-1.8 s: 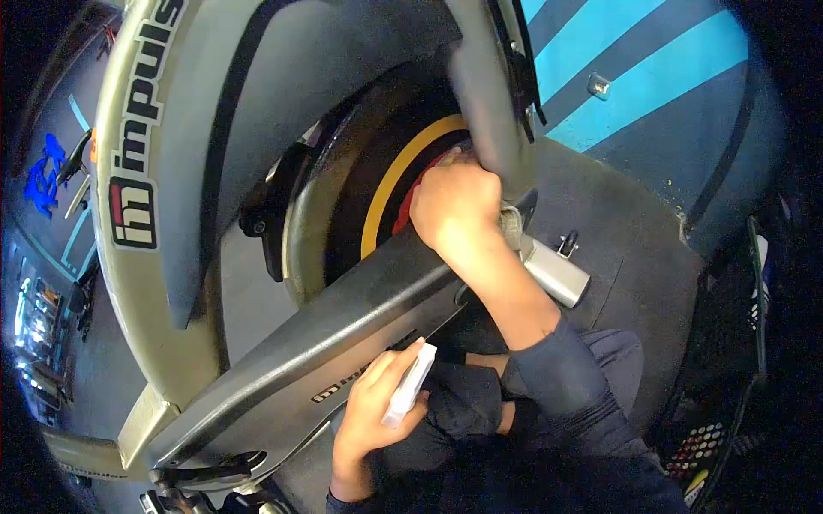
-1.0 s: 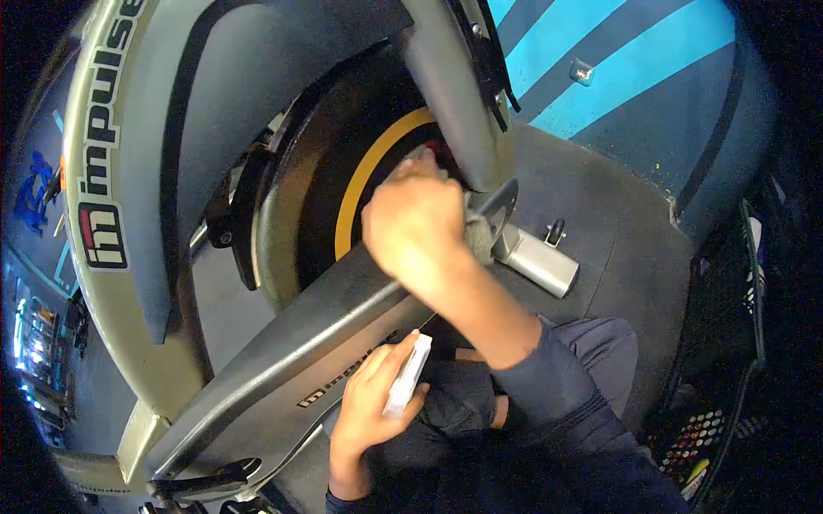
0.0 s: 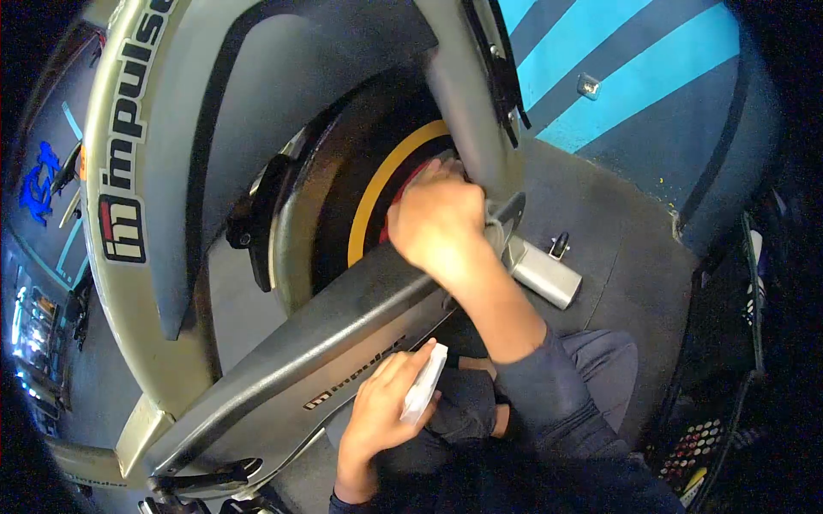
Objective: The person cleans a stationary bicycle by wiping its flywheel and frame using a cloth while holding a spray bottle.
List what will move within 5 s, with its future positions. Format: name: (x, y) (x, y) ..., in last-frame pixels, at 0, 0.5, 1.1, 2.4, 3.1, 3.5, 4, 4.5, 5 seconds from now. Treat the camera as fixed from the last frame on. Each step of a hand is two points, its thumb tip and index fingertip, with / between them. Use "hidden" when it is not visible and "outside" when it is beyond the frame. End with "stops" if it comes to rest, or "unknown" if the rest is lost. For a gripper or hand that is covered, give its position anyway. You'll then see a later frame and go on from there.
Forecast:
grey cleaning cloth: (444, 170) (457, 288) (441, 169) (476, 281) (471, 276) (486, 242) (481, 268) (377, 262) (427, 197)
white spray bottle: (424, 382) (410, 409) (417, 387) (413, 390) (410, 399) (415, 381) (425, 392) (409, 387) (439, 369)
left hand: (434, 397)/(431, 342) (426, 412)/(424, 364) (429, 401)/(426, 349) (427, 404)/(422, 351) (428, 410)/(421, 361) (429, 397)/(422, 345) (435, 410)/(433, 356) (427, 399)/(424, 355) (441, 390)/(443, 335)
right hand: (399, 203)/(434, 178) (343, 275)/(367, 212) (399, 197)/(436, 161) (360, 264)/(378, 209) (358, 264)/(380, 210) (385, 221)/(413, 188) (374, 267)/(382, 227) (393, 305)/(381, 257) (425, 223)/(436, 201)

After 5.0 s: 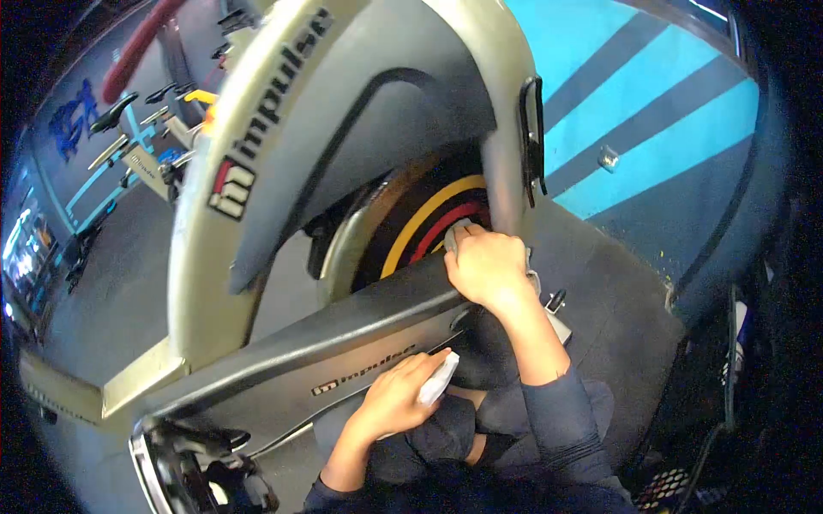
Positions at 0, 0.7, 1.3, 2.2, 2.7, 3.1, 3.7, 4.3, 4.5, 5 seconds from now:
grey cleaning cloth: (455, 235) (417, 279) (335, 321) (280, 355) (478, 263) (355, 312) (438, 288) (302, 353) (254, 372) (276, 363)
white spray bottle: (438, 378) (410, 420) (343, 421) (334, 438) (325, 413) (337, 412) (342, 414) (348, 431) (348, 435) (349, 442)
left hand: (436, 397)/(447, 349) (412, 436)/(427, 384) (354, 433)/(347, 390) (352, 438)/(341, 401) (341, 426)/(331, 383) (353, 425)/(344, 383) (355, 427)/(349, 386) (364, 433)/(352, 390) (363, 432)/(352, 393) (374, 438)/(368, 415)
right hand: (451, 255)/(461, 240) (422, 310)/(420, 275) (363, 360)/(340, 310) (305, 385)/(268, 337) (489, 287)/(479, 256) (372, 343)/(356, 300) (456, 313)/(439, 278) (297, 380)/(295, 330) (262, 400)/(246, 354) (289, 390)/(271, 347)

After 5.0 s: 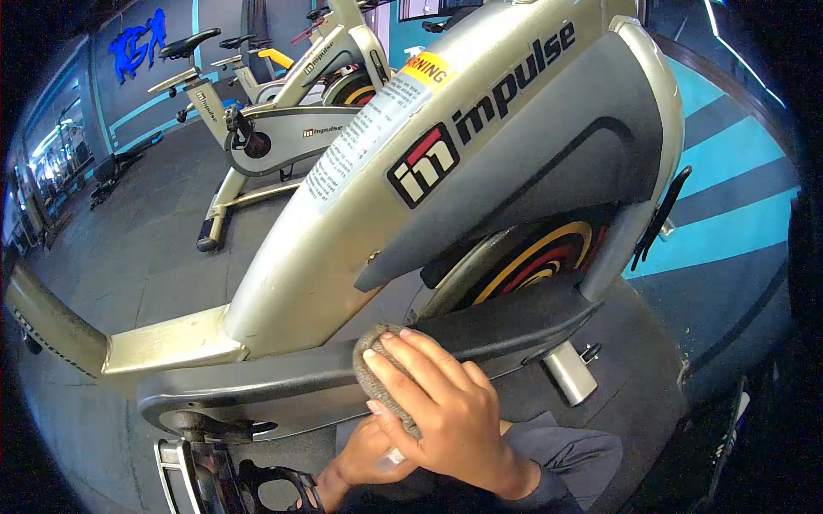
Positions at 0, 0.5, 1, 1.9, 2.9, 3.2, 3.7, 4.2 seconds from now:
grey cleaning cloth: (373, 373) (469, 347) (509, 334) (505, 336) (570, 321) (561, 299) (559, 290) (557, 288)
white spray bottle: (395, 456) (419, 434) (421, 432) (436, 423) (439, 416) (442, 414) (433, 414) (443, 414)
left hand: (421, 456)/(423, 432) (422, 449)/(436, 403) (424, 447)/(438, 401) (437, 435)/(459, 380) (441, 430)/(463, 377) (443, 427)/(466, 375) (435, 426)/(456, 374) (443, 428)/(465, 375)
right hand: (379, 405)/(372, 354) (468, 368)/(472, 333) (507, 350)/(512, 323) (494, 368)/(509, 317) (568, 342)/(575, 306) (560, 318)/(569, 289) (559, 301)/(567, 285) (555, 299)/(564, 291)

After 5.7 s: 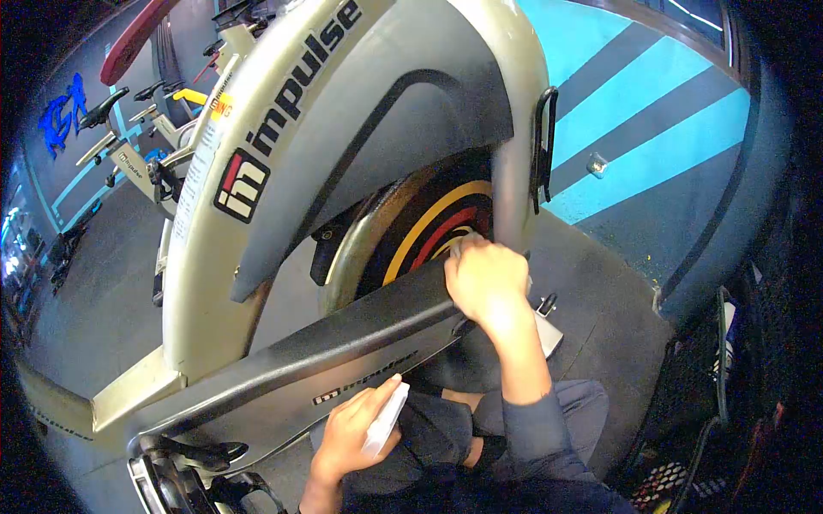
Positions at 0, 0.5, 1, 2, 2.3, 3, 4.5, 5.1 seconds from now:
grey cleaning cloth: (465, 244) (467, 244) (450, 249) (442, 269) (429, 273) (386, 306) (494, 273) (517, 281)
white spray bottle: (387, 418) (394, 407) (384, 415) (381, 412) (380, 414) (367, 418) (406, 403) (420, 399)
left hand: (395, 428)/(398, 374) (399, 421)/(404, 363) (392, 427)/(393, 372) (391, 426)/(391, 369) (390, 427)/(390, 371) (379, 428)/(378, 378) (412, 422)/(417, 367) (424, 420)/(430, 362)
right hand: (454, 259)/(467, 254) (450, 262)/(464, 261) (443, 265)/(455, 258) (450, 279)/(450, 261) (436, 291)/(436, 268) (407, 329)/(389, 293) (493, 282)/(499, 258) (454, 256)/(461, 263)

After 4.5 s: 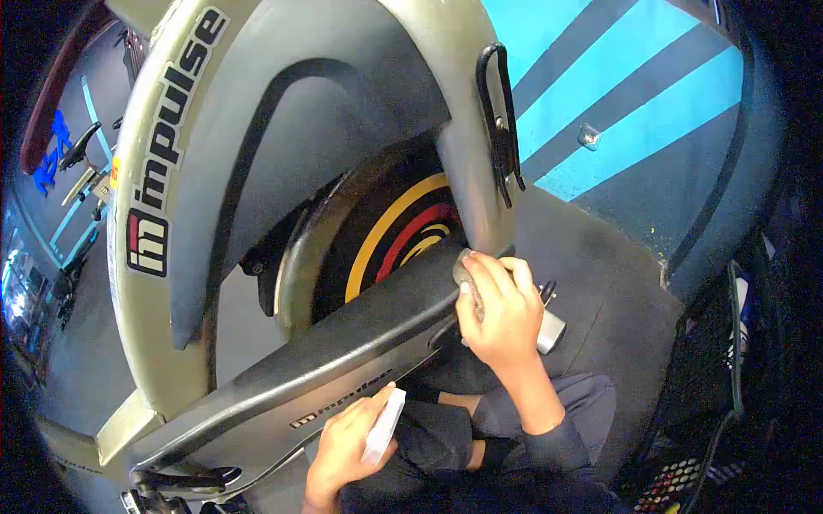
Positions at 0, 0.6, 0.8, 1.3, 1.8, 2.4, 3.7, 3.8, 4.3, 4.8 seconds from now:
grey cleaning cloth: (467, 280) (498, 284) (449, 265) (483, 281) (500, 277) (483, 277) (509, 289) (442, 255) (479, 276) (505, 270)
white spray bottle: (383, 425) (399, 420) (391, 426) (405, 434) (437, 417) (452, 417) (456, 429) (451, 429) (453, 421) (452, 414)
left hand: (393, 443)/(390, 388) (406, 439)/(405, 382) (398, 444)/(400, 390) (407, 448)/(419, 396) (445, 434)/(457, 387) (456, 434)/(465, 385) (459, 446)/(472, 400) (455, 445)/(466, 400) (456, 438)/(469, 392) (458, 432)/(467, 383)
right hand: (466, 291)/(471, 262) (421, 262)/(432, 269) (443, 284)/(456, 266) (489, 301)/(488, 265) (503, 290)/(505, 260) (486, 296)/(490, 265) (427, 268)/(437, 269) (440, 283)/(445, 272) (483, 295)/(480, 269) (511, 273)/(509, 251)

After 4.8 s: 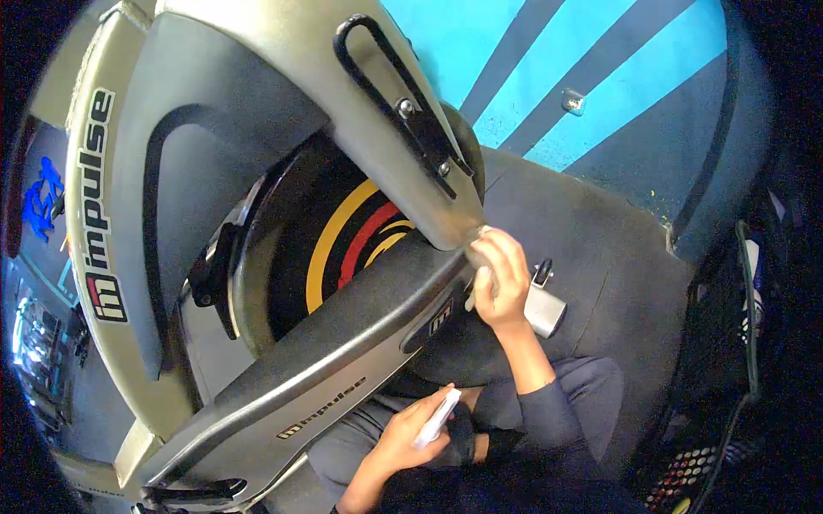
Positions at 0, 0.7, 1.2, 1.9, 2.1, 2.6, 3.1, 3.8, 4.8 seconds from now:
grey cleaning cloth: (475, 263) (472, 306) (447, 316) (453, 296) (420, 333) (461, 302) (473, 338) (450, 294) (434, 336)
white spray bottle: (437, 416) (441, 422) (413, 434) (430, 428) (433, 426) (423, 424) (428, 426) (430, 423) (436, 431)
left hand: (446, 434)/(449, 385) (447, 439)/(454, 392) (425, 446)/(424, 401) (439, 442)/(436, 396) (442, 441)/(438, 395) (434, 439)/(432, 392) (438, 437)/(438, 392) (438, 436)/(437, 388) (444, 442)/(442, 399)
right hand: (481, 265)/(477, 242) (480, 282)/(484, 259) (443, 328)/(444, 303) (452, 309)/(450, 294) (421, 349)/(414, 337) (458, 304)/(457, 290) (475, 301)/(467, 295) (435, 326)/(436, 310) (424, 365)/(414, 348)

